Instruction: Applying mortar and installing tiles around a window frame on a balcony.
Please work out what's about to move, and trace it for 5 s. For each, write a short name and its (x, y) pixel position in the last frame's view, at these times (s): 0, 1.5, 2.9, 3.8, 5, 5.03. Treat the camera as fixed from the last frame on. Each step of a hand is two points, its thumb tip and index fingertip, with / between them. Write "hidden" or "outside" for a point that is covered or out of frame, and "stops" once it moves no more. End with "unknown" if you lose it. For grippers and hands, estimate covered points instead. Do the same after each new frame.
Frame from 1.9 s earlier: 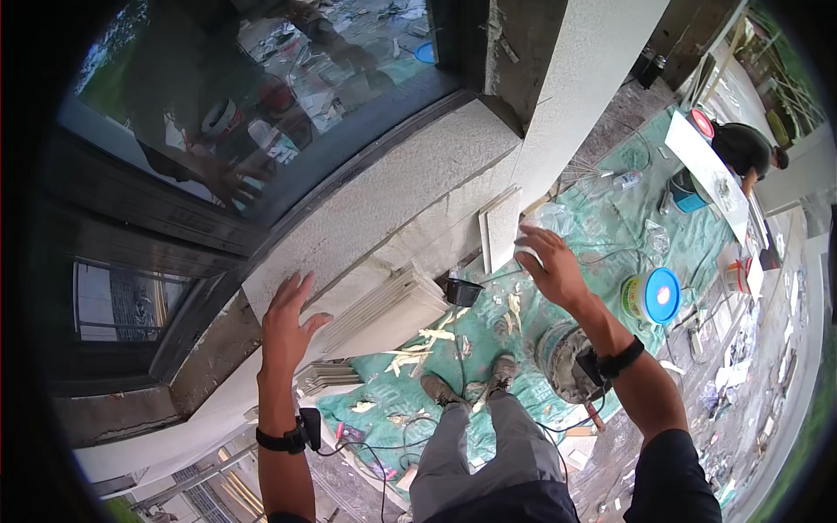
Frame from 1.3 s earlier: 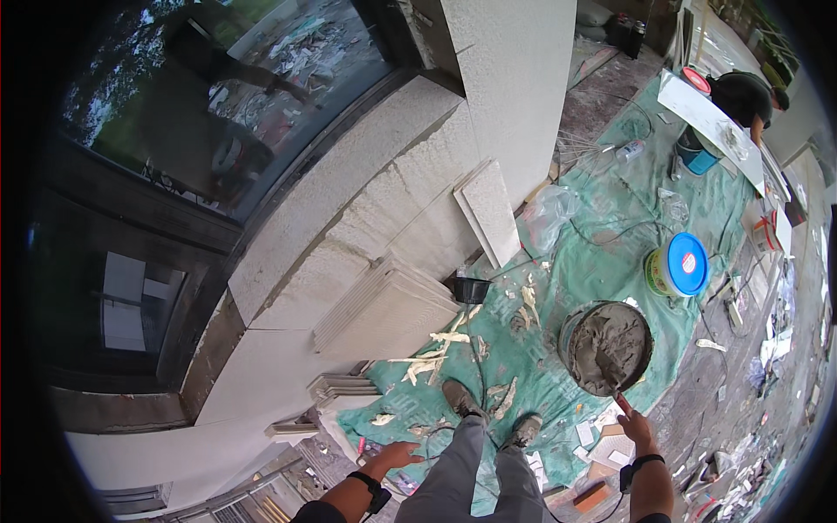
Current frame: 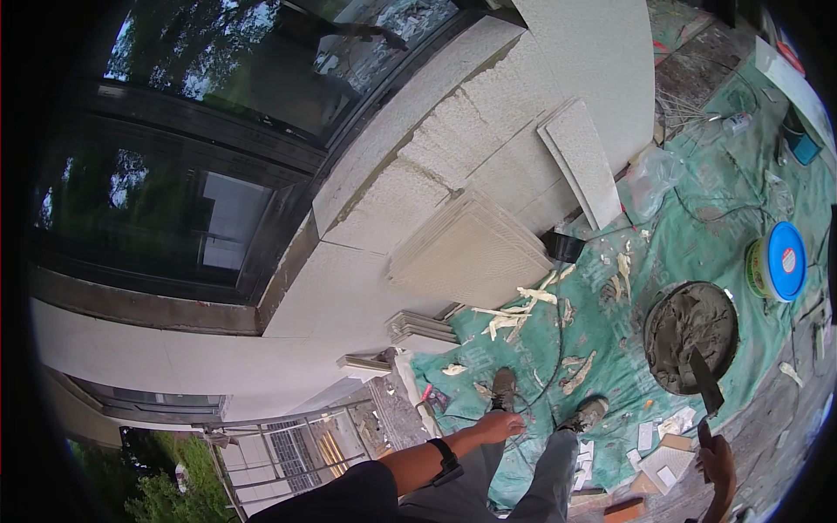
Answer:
metal mortar trowel: (706, 399) (566, 411) (246, 255) (242, 285) (225, 308) (226, 305)
left hand: (524, 431)/(521, 424) (407, 391)/(408, 388) (367, 381)/(373, 383) (369, 384)/(375, 387) (371, 396)/(379, 397) (372, 397)/(380, 398)
right hand: (704, 453)/(707, 450) (596, 470)/(613, 476) (298, 222)/(313, 223) (295, 275)/(313, 281) (282, 308)/(283, 291) (283, 308)/(284, 291)

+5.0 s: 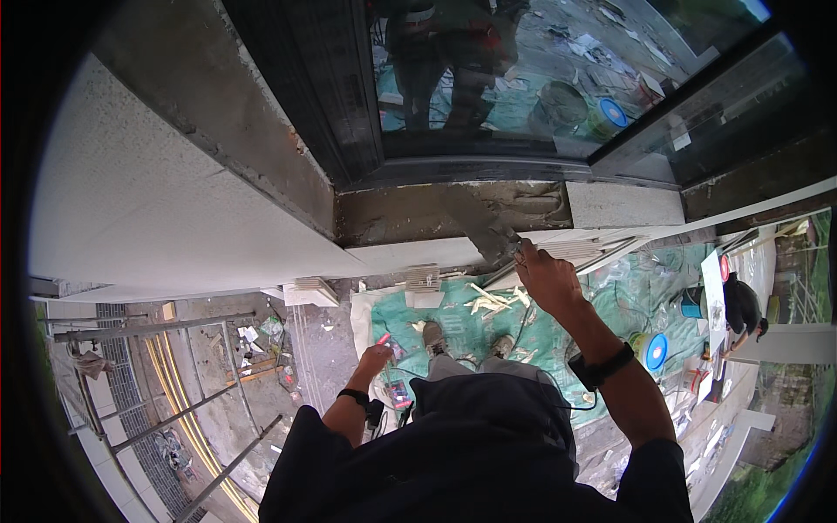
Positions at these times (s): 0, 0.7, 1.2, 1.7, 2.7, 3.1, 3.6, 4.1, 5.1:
metal mortar trowel: (490, 237) (612, 322) (646, 377) (626, 382) (598, 373) (634, 366) (510, 247) (435, 206) (512, 205)
left hand: (392, 352)/(391, 353) (420, 337)/(417, 339) (467, 342)/(455, 347) (511, 362)/(502, 363) (541, 363)/(532, 363) (492, 369)/(478, 371) (383, 404)/(381, 409) (367, 424)/(370, 425) (345, 407)/(346, 410)
right hand: (519, 268)/(529, 251) (632, 370)/(643, 356) (646, 398)/(649, 401) (627, 400)/(628, 399) (593, 394)/(594, 396) (636, 395)/(641, 392) (564, 286)/(567, 269) (471, 214)/(470, 205) (538, 221)/(539, 212)

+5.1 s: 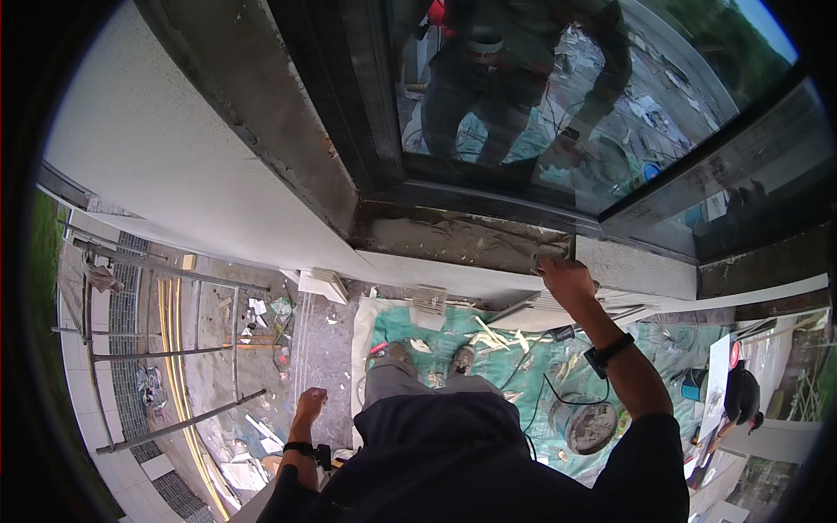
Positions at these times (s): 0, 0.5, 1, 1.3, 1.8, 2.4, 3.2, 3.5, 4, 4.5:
metal mortar trowel: (523, 251) (523, 253) (558, 276) (616, 357) (581, 435) (584, 434) (578, 436) (578, 437) (620, 381) (551, 261)
left hand: (324, 392)/(325, 395) (326, 361)/(326, 363) (337, 350)/(336, 353) (358, 356)/(355, 358) (442, 375)/(433, 374) (457, 388)/(449, 386) (446, 390)/(437, 389) (446, 385)/(440, 377) (392, 367)/(383, 367) (322, 353)/(323, 355)
right hand: (545, 271)/(547, 263) (544, 279)/(547, 273) (573, 314)/(579, 306) (605, 400)/(613, 397) (559, 447)/(565, 446) (576, 440)/(567, 443) (572, 454)/(573, 451) (565, 452)/(564, 454) (616, 423)/(623, 417) (571, 297)/(573, 290)

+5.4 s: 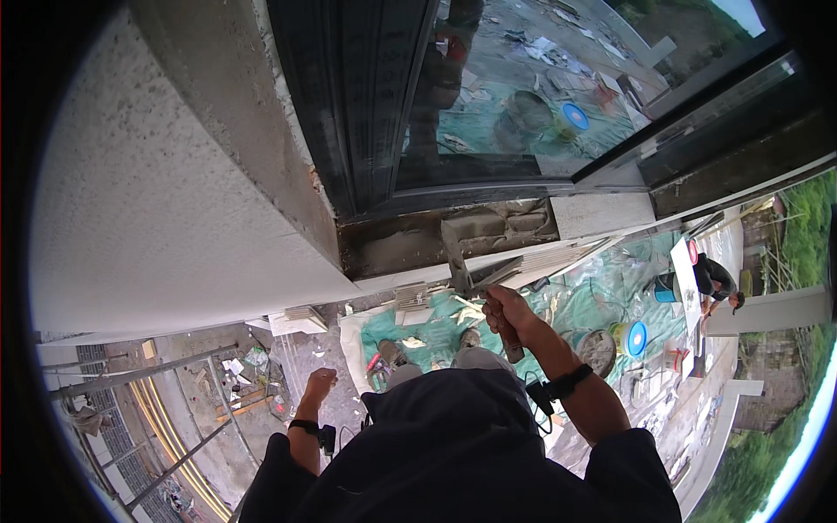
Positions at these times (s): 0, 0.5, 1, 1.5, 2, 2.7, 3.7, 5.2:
metal mortar trowel: (459, 268) (391, 278) (418, 264) (412, 263) (452, 244) (453, 258) (491, 245) (519, 261)
left hand: (335, 372)/(336, 375) (335, 391)/(338, 393) (331, 388)/(333, 391) (336, 385)/(338, 387) (328, 371)/(328, 370) (331, 384)/(333, 386) (336, 380)/(337, 380) (357, 366)/(357, 367)
right hand: (493, 288)/(487, 300) (426, 294)/(428, 310) (452, 293)/(460, 271) (439, 283)/(446, 267) (477, 278)/(480, 267) (479, 270)/(485, 284) (507, 272)/(520, 265) (543, 276)/(543, 288)

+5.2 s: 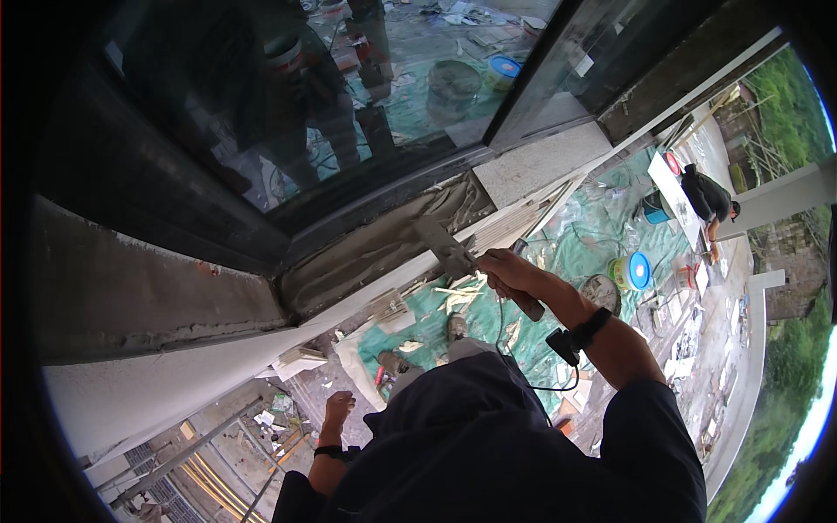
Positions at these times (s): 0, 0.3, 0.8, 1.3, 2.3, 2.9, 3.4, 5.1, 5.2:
metal mortar trowel: (450, 252) (492, 223) (468, 215) (488, 222) (365, 299) (336, 300) (423, 243) (329, 303) (320, 304)
left hand: (350, 392)/(351, 393) (341, 391)/(344, 392) (350, 390)/(353, 391) (355, 388)/(357, 390) (345, 404)/(349, 405) (347, 407)/(350, 409) (347, 401)/(351, 403) (345, 409)/(349, 411) (346, 411)/(349, 412)
right hand: (480, 261)/(486, 272) (513, 248)/(523, 236) (495, 242)/(503, 228) (516, 233)/(516, 247) (408, 298)/(404, 316) (381, 322)/(380, 303) (466, 261)/(468, 258) (364, 324)/(368, 307) (347, 326)/(354, 302)

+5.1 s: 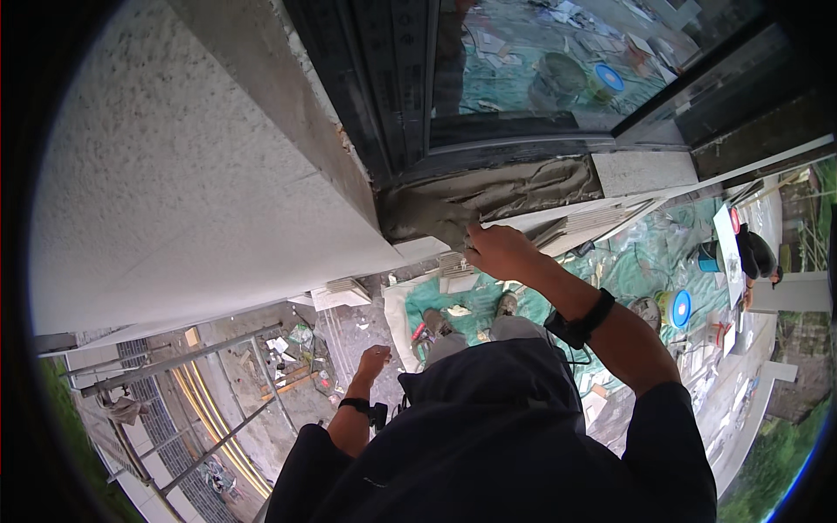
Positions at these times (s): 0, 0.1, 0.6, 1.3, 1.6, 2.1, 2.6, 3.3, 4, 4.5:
metal mortar trowel: (442, 224) (429, 222) (518, 200) (577, 200) (561, 205) (593, 199) (550, 208) (517, 203) (601, 177) (568, 212)
left hand: (388, 348)/(390, 351) (388, 350)/(390, 353) (390, 341)/(392, 343) (389, 339)/(391, 342) (391, 337)/(393, 340) (403, 334)/(403, 335) (391, 335)/(392, 338) (392, 342)/(393, 343) (397, 353)/(399, 355) (398, 324)/(399, 326)
right hand: (474, 253)/(479, 238) (453, 251)/(464, 231) (535, 234)/(547, 223) (588, 221)/(595, 220) (582, 234)/(591, 227) (612, 217)/(615, 228) (574, 234)/(581, 234) (545, 219)/(553, 221) (622, 186)/(628, 196) (602, 220)/(598, 236)

